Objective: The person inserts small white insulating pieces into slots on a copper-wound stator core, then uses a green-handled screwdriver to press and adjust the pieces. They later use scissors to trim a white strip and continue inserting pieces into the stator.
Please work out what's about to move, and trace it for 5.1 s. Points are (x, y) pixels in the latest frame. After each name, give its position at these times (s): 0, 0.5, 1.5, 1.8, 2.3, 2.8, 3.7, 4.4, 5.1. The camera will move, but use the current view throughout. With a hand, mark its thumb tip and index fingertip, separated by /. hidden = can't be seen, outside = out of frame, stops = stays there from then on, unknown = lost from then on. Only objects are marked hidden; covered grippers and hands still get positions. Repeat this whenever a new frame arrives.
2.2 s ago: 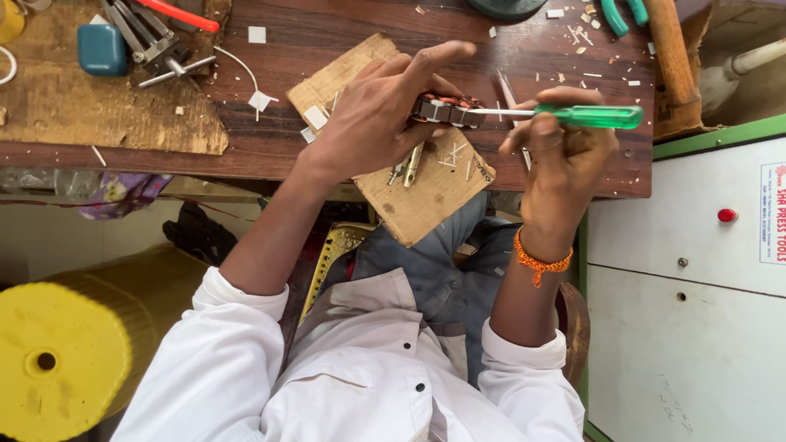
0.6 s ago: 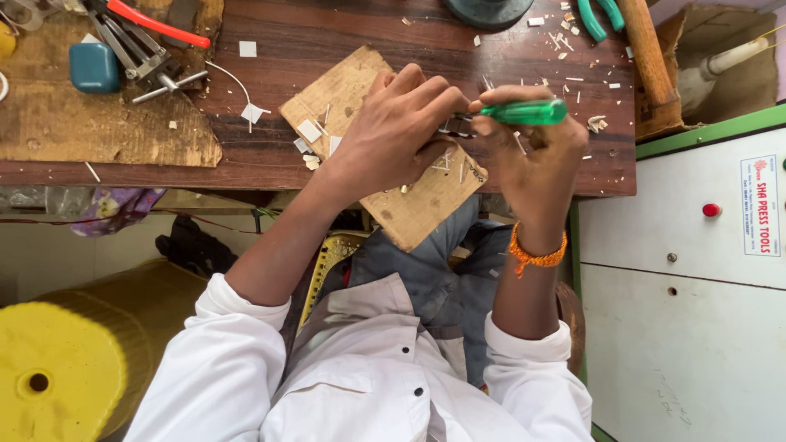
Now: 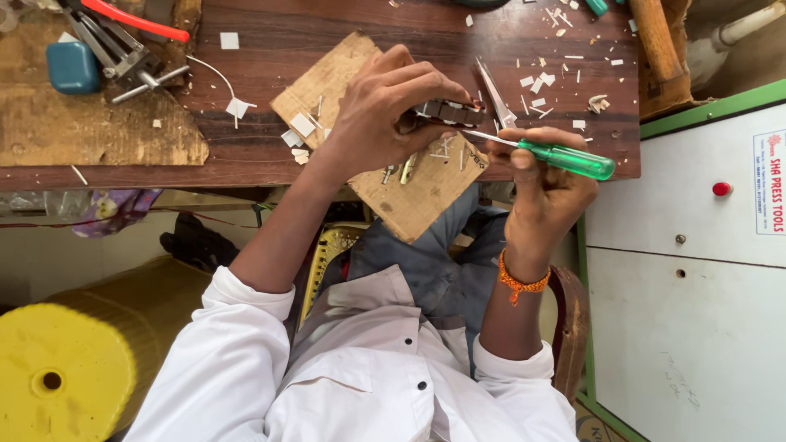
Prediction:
copper-wound stator with shaft: (442, 113) (445, 115) (446, 111) (449, 112) (465, 124) (464, 124) (462, 123) (445, 120) (422, 122)
green-handled screwdriver: (540, 151) (505, 172) (521, 161) (515, 163) (505, 181) (548, 155) (541, 137) (579, 159) (541, 145)
left hand: (452, 136)/(461, 98) (452, 138)/(458, 107) (444, 146)/(464, 93) (447, 143)/(464, 97) (467, 144)/(479, 106) (471, 148)/(478, 105) (477, 144)/(486, 102) (426, 137)/(427, 100) (428, 150)/(426, 99)
right hand: (518, 146)/(531, 130) (481, 159)/(496, 151) (502, 158)/(512, 143) (490, 155)/(504, 140) (488, 174)/(501, 164) (530, 149)/(542, 137) (534, 137)/(533, 119) (594, 168)/(580, 146) (540, 145)/(528, 130)

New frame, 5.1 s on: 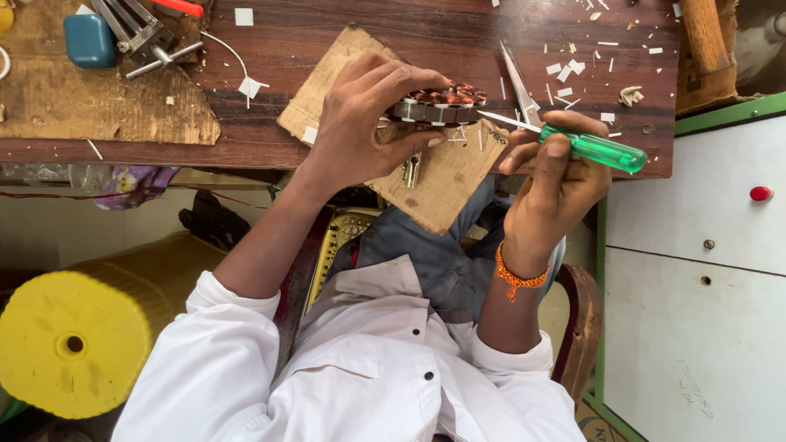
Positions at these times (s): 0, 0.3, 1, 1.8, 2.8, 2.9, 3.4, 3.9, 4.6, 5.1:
copper-wound stator with shaft: (436, 108) (437, 108) (444, 111) (448, 111) (453, 116) (453, 116) (457, 116) (465, 118) stops
green-handled screwdriver: (562, 138) (541, 124) (539, 97) (547, 128) (544, 115) (543, 116) (534, 167) (499, 190) (549, 190) (606, 138)
left hand: (441, 138)/(442, 83) (449, 136)/(453, 78) (453, 134)/(471, 91) (463, 140)/(459, 38) (468, 144)/(478, 98) (467, 141)/(477, 97) (473, 142)/(480, 99) (470, 136)/(479, 106) (468, 147)/(488, 58) (464, 153)/(489, 36)
right hand: (561, 137)/(550, 120) (530, 121)/(524, 110) (509, 99)/(508, 89) (524, 120)/(520, 106) (536, 110)/(510, 95) (538, 116)/(516, 100) (511, 158)/(515, 139) (473, 174)/(486, 152) (541, 178)/(547, 157) (601, 125)/(586, 125)

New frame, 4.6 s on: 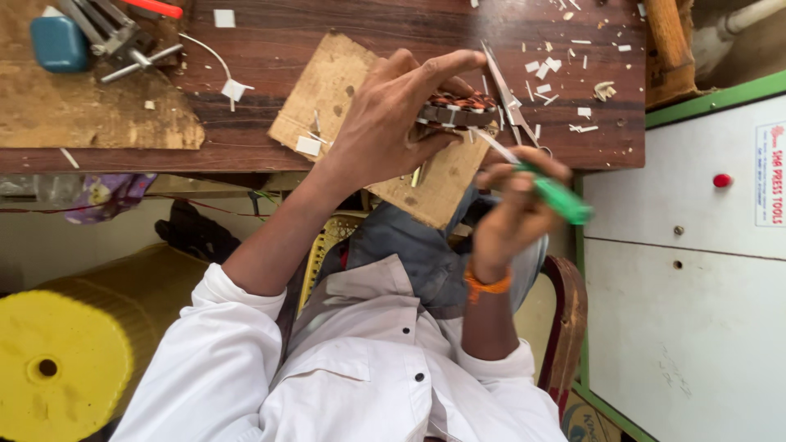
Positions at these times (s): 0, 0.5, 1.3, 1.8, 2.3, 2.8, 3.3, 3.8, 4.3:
copper-wound stator with shaft: (452, 113) (454, 113) (460, 121) (466, 120) (471, 127) (469, 126) (470, 127) (462, 121) (434, 59)
green-handled screwdriver: (536, 179) (586, 129) (501, 188) (491, 193) (512, 198) (563, 154) (555, 150) (611, 122) (521, 9)
left hand: (456, 142)/(475, 54) (451, 148)/(473, 34) (458, 139)/(472, 101) (460, 134)/(476, 103) (460, 145)/(483, 110) (465, 145)/(482, 106) (466, 149)/(486, 109) (452, 151)/(479, 100) (429, 58)/(425, 25)
right hand: (527, 169)/(531, 149) (580, 116)/(566, 118) (472, 170)/(491, 151) (463, 172)/(485, 154) (493, 182)/(504, 165) (540, 143)/(547, 131) (515, 138)/(527, 111) (608, 115)/(596, 107) (537, 110)/(549, 81)

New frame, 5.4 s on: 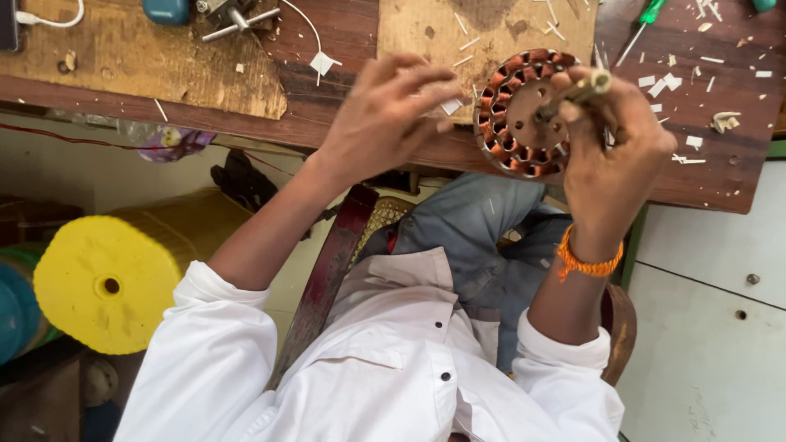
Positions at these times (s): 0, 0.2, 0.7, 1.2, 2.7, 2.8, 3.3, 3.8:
copper-wound stator with shaft: (536, 113) (545, 74) (541, 53) (533, 58) (505, 88) stops
small tan square board: (481, 52) (481, 52) (481, 52) (478, 71) (479, 91) stops
left hand: (445, 129)/(457, 91) (444, 137)/(455, 101) (351, 98)/(344, 91) (430, 143)/(426, 88) (477, 135)/(464, 134) (475, 139)/(469, 132) (357, 54)/(361, 58) (353, 115)/(342, 83)
right hand: (565, 88)/(580, 67) (588, 52)/(589, 26) (588, 24)/(584, 4) (566, 35)/(565, 8) (547, 153)/(541, 145) (498, 156)/(499, 139) (507, 151)/(506, 148) (753, 250)/(735, 241)

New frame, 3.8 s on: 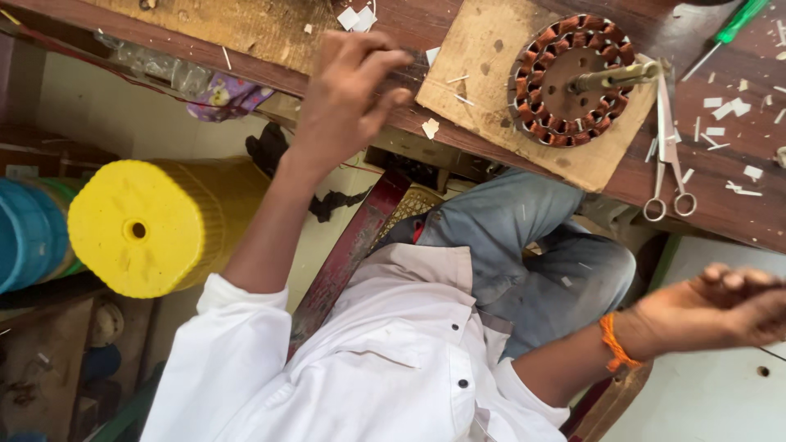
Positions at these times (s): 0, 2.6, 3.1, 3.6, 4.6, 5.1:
steel scissors: (667, 142) (667, 142) (667, 142) (676, 148) (516, 276) (530, 284)
small white insulating piece: hidden hidden hidden (404, 101) (514, 237) (513, 244)
right hand: outside/(778, 288) (465, 224)/(460, 216) (551, 226)/(551, 218) (651, 208)/(675, 193) (464, 336)/(458, 282) (475, 350)/(474, 298)

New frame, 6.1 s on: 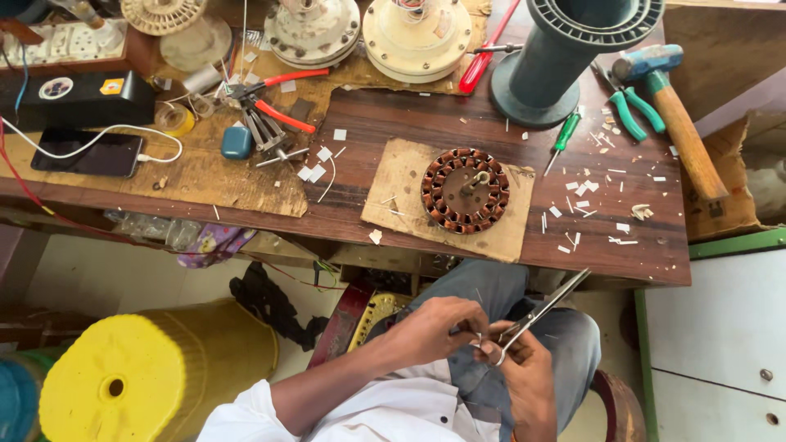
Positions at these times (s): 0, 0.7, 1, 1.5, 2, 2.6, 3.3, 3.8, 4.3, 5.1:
steel scissors: (536, 316) (544, 323) (525, 328) (460, 351) (462, 343) (494, 337) (461, 355) (625, 357) (581, 241) (569, 269)
small white insulating piece: (478, 339) (478, 322) (478, 314) (460, 299) (460, 294) (462, 299) (457, 308) (454, 312) (462, 334) (472, 309)
left hand: (478, 341)/(483, 327) (488, 329)/(496, 322) (473, 312)/(484, 302) (459, 288)/(457, 295) (462, 282)/(458, 289) (459, 294)/(455, 288) (453, 303)/(456, 302) (446, 305)/(450, 304) (454, 327)/(457, 330) (470, 305)/(472, 297)
right hand: (485, 344)/(488, 327) (485, 326)/(499, 318) (483, 355)/(490, 333) (439, 428)/(428, 379) (446, 414)/(440, 386) (451, 404)/(456, 359) (444, 424)/(447, 401) (573, 408)/(573, 368) (605, 276)/(601, 259) (576, 323)/(599, 283)

